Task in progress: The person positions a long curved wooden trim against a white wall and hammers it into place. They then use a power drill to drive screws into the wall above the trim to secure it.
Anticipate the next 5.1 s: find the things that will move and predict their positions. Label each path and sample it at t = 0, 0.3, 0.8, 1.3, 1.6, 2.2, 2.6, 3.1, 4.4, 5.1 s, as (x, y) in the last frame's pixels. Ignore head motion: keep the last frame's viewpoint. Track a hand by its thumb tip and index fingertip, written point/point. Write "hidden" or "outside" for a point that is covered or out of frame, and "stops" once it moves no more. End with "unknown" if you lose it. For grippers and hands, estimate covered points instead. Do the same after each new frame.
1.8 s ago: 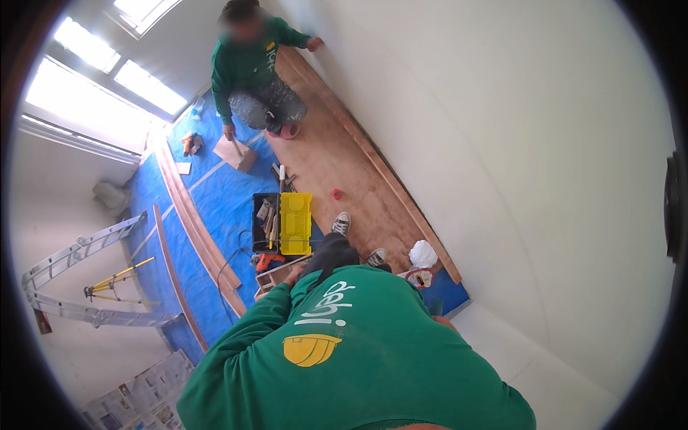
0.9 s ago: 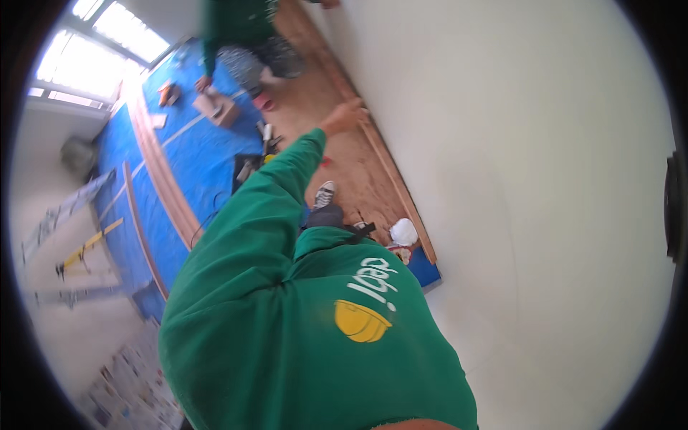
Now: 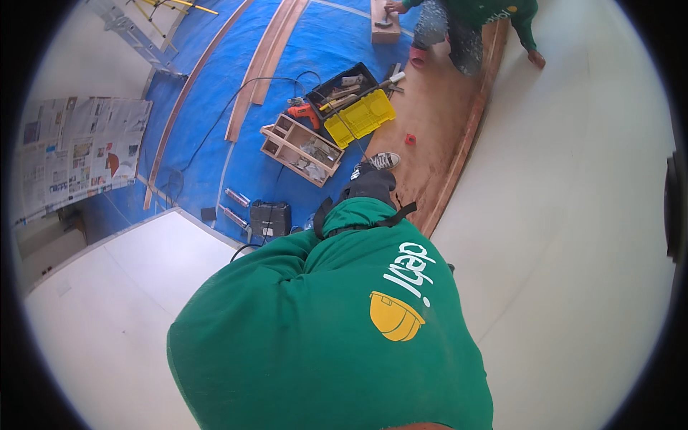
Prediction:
teal corded power drill: hidden hidden hidden (426, 274) hidden hidden hidden (383, 323) (433, 228) (419, 280)
left hand: (334, 226)/(327, 230) (317, 193)/(313, 198) (269, 235)/(268, 237) (336, 214)/(334, 211) (336, 153)/(336, 152) (643, 221)/(661, 222) unknown
right hand: (420, 273)/(418, 276) (429, 275)/(427, 277) (435, 280)/(434, 281) (419, 286)/(416, 286) (395, 288)/(392, 287) (362, 281)/(360, 278) (351, 278)/(351, 276) (370, 314)/(371, 314) (216, 189)/(211, 198) (395, 260)/(399, 283)

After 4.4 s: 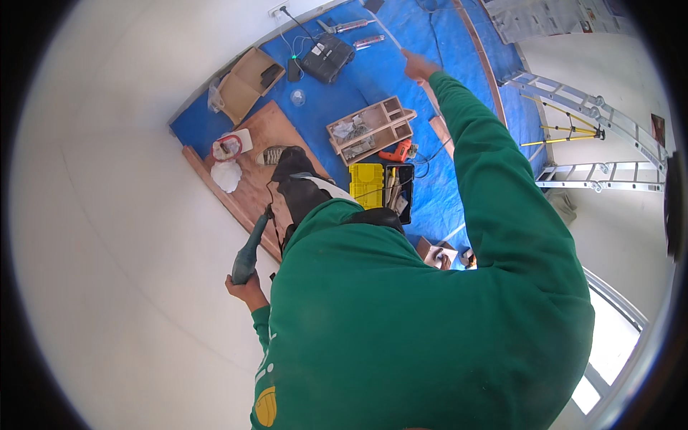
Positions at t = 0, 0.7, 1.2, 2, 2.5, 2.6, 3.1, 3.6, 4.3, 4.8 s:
teal corded power drill: (248, 254) (220, 258) (216, 256) (224, 261) (223, 261) stops
left hand: (226, 273)/(232, 265) (198, 265)/(201, 265) (195, 262)/(199, 265) (202, 266)/(206, 272) (202, 265)/(206, 271) (202, 265)/(206, 272) (205, 265)/(209, 261) stops
right hand: (412, 71)/(405, 55) (252, 245)/(222, 238) (245, 239)/(226, 239) (253, 246)/(232, 247) (254, 257)/(231, 248) (254, 257)/(231, 247) (249, 256)/(225, 247) stops

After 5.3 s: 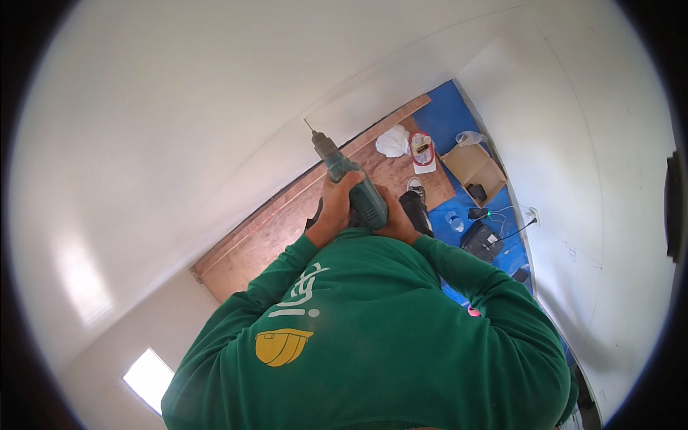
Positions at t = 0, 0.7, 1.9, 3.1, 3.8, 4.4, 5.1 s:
right hand: (363, 222)/(368, 188) (362, 222)/(368, 187) (362, 223)/(370, 185) (363, 223)/(371, 185) (361, 222)/(367, 184) (365, 212)/(368, 185) (362, 208)/(367, 188)

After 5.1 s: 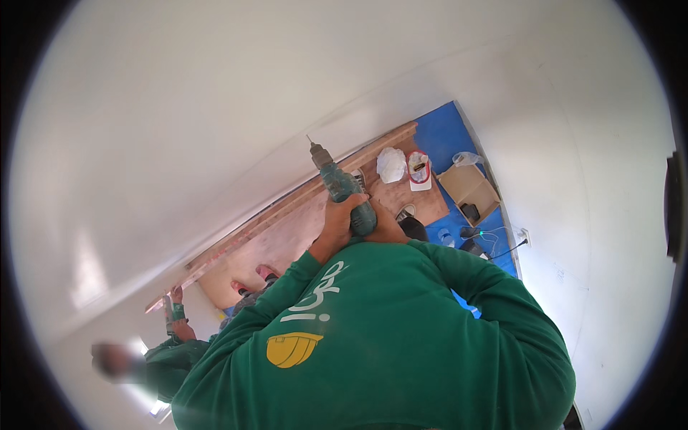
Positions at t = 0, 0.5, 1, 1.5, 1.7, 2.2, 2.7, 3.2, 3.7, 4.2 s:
left hand: (363, 196)/(356, 186) (360, 206)/(351, 191) (361, 210)/(351, 193) (363, 209)/(353, 192) (363, 208)/(353, 191) (362, 204)/(354, 192) (357, 202)/(351, 187) (351, 193)/(353, 186) (350, 196)/(352, 186) (354, 199)/(353, 190)
right hand: (356, 230)/(362, 209) (351, 242)/(359, 207) (355, 244)/(363, 206) (361, 243)/(366, 207) (362, 243)/(366, 207) (360, 242)/(365, 207) (354, 242)/(361, 209) (355, 227)/(357, 195) (356, 224)/(359, 201) (359, 231)/(362, 211)

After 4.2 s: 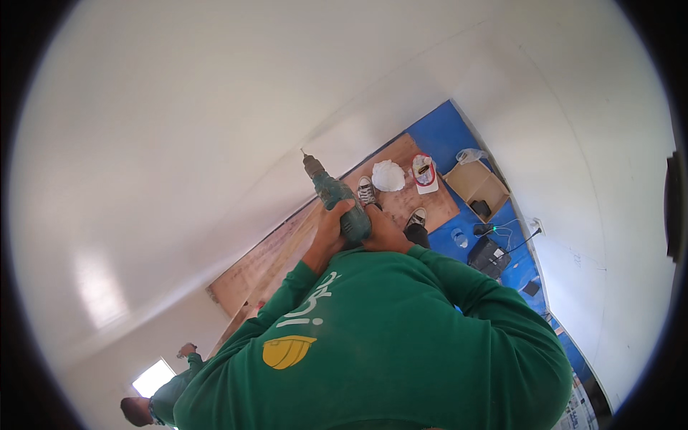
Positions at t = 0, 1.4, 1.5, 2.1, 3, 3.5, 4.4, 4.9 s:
teal corded power drill: (338, 199) (397, 170) (400, 169) (447, 161) (473, 118) (490, 107) (499, 99) (499, 100)
left hand: (350, 203)/(350, 195) (407, 160)/(406, 152) (410, 158)/(408, 151) (460, 143)/(451, 140) (489, 103)/(466, 100) (508, 91)/(475, 89) (513, 87)/(503, 95) (511, 88)/(503, 94)
right hand: (360, 233)/(362, 213) (391, 214)/(407, 191) (392, 212)/(409, 188) (442, 203)/(457, 176) (466, 153)/(467, 148) (486, 139)/(484, 135) (496, 138)/(497, 120) (497, 132)/(495, 118)

